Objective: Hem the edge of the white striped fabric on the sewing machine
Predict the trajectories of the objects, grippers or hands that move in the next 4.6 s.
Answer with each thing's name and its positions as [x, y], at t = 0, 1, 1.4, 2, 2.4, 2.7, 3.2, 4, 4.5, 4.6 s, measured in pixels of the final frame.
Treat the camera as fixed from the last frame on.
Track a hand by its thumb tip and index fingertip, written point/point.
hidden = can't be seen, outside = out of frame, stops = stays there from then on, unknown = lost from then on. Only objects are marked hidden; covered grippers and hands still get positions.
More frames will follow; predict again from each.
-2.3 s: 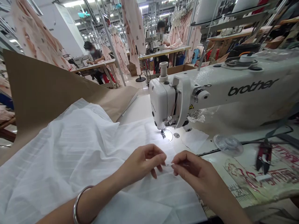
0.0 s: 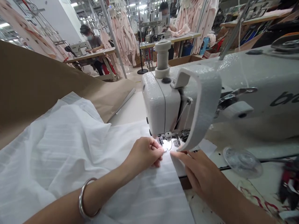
left hand: [164, 152]/[161, 156] [164, 150]/[162, 158] [164, 149]/[163, 156] [163, 172]/[171, 154] [160, 171]/[168, 152] [160, 170]/[167, 152] [160, 170]/[169, 153] [160, 169]/[170, 152] [160, 168]/[166, 151] [157, 163]/[161, 152]
right hand: [187, 162]/[173, 160] [191, 167]/[167, 153] [189, 166]/[166, 150] [185, 163]/[167, 150] [185, 164]/[167, 150] [188, 163]/[169, 150] [187, 163]/[170, 155] [188, 163]/[174, 162] [187, 163]/[167, 151] [187, 162]/[167, 150]

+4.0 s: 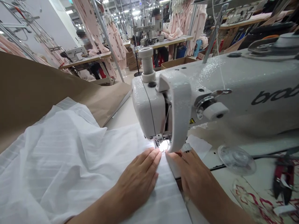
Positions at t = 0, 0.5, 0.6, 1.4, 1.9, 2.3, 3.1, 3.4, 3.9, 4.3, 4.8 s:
white striped fabric: [76, 168] [74, 170] [73, 172] [72, 171] [74, 169] [74, 169] [74, 169] [71, 172] [67, 176] [67, 178] [67, 178]
left hand: [157, 172]/[166, 154] [156, 171]/[162, 153] [153, 166]/[157, 154] [158, 171]/[159, 153] [158, 172]/[163, 153] [158, 170]/[164, 154] [158, 171]/[164, 153] [159, 171]/[164, 152] [157, 171]/[162, 154] [156, 166]/[163, 156] [158, 153]/[158, 152]
right hand: [183, 164]/[170, 164] [183, 165]/[163, 153] [182, 164]/[162, 152] [179, 165]/[163, 155] [180, 165]/[163, 153] [183, 165]/[169, 158] [178, 163]/[165, 155] [171, 155]/[168, 159] [174, 153]/[165, 156] [170, 153]/[163, 153] [164, 151]/[162, 153]

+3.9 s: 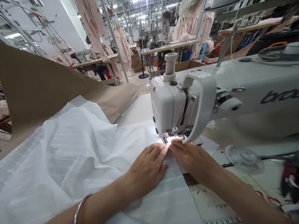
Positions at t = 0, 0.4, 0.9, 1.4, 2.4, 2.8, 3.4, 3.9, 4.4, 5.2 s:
small white fabric loop: [168, 145] [168, 145] [168, 145] [170, 148] [176, 154] [176, 156] [177, 158] [176, 157] [167, 146] [169, 147]
left hand: [166, 165]/[172, 150] [166, 160]/[172, 151] [167, 148]/[168, 148] [169, 150]/[171, 150] [177, 155]/[174, 157] [177, 161]/[175, 156] [178, 159]/[174, 161] [177, 159]/[174, 160] [163, 147]/[162, 151] [167, 148]/[165, 151]
right hand: [183, 149]/[173, 152] [179, 150]/[172, 150] [173, 147]/[171, 149] [175, 149]/[173, 151] [176, 153]/[177, 157] [177, 154]/[181, 159] [176, 158]/[179, 160] [176, 158]/[180, 162] [189, 162]/[176, 160] [190, 170]/[170, 161]

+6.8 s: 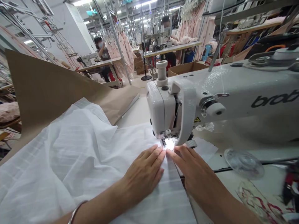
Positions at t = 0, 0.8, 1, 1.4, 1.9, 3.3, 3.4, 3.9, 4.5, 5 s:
left hand: [162, 168]/[168, 152] [158, 164]/[166, 150] [158, 164]/[166, 150] [157, 160]/[165, 147] [157, 160]/[166, 148] [157, 160]/[164, 147] stops
right hand: [189, 166]/[167, 153] [189, 166]/[167, 147] [189, 165]/[167, 146] [189, 163]/[166, 145] [186, 163]/[166, 151] [188, 166]/[165, 150] [188, 166]/[165, 150] [188, 166]/[165, 149] [187, 165]/[165, 150] [184, 162]/[165, 149]

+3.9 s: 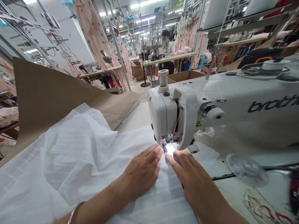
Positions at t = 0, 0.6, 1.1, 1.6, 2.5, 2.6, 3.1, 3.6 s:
right hand: [191, 173]/[167, 155] [189, 171]/[166, 155] [186, 169]/[167, 155] [183, 154]/[175, 151] [186, 143]/[183, 150] [185, 143]/[183, 150] [182, 146]/[195, 164] [181, 146]/[191, 162]

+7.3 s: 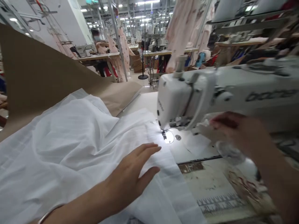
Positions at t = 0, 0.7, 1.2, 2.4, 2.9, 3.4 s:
small white fabric loop: [209, 123] [228, 172] [246, 177] [197, 190] [188, 193] [182, 181]
left hand: [159, 168]/[163, 150] [219, 179]/[208, 183] [215, 186]/[203, 190] [207, 195]/[195, 197] [202, 196]/[188, 196] [190, 184]/[180, 184]
right hand: [208, 126]/[208, 129] [250, 184]/[237, 178] [255, 180]/[248, 184] [202, 189]/[194, 189] unknown

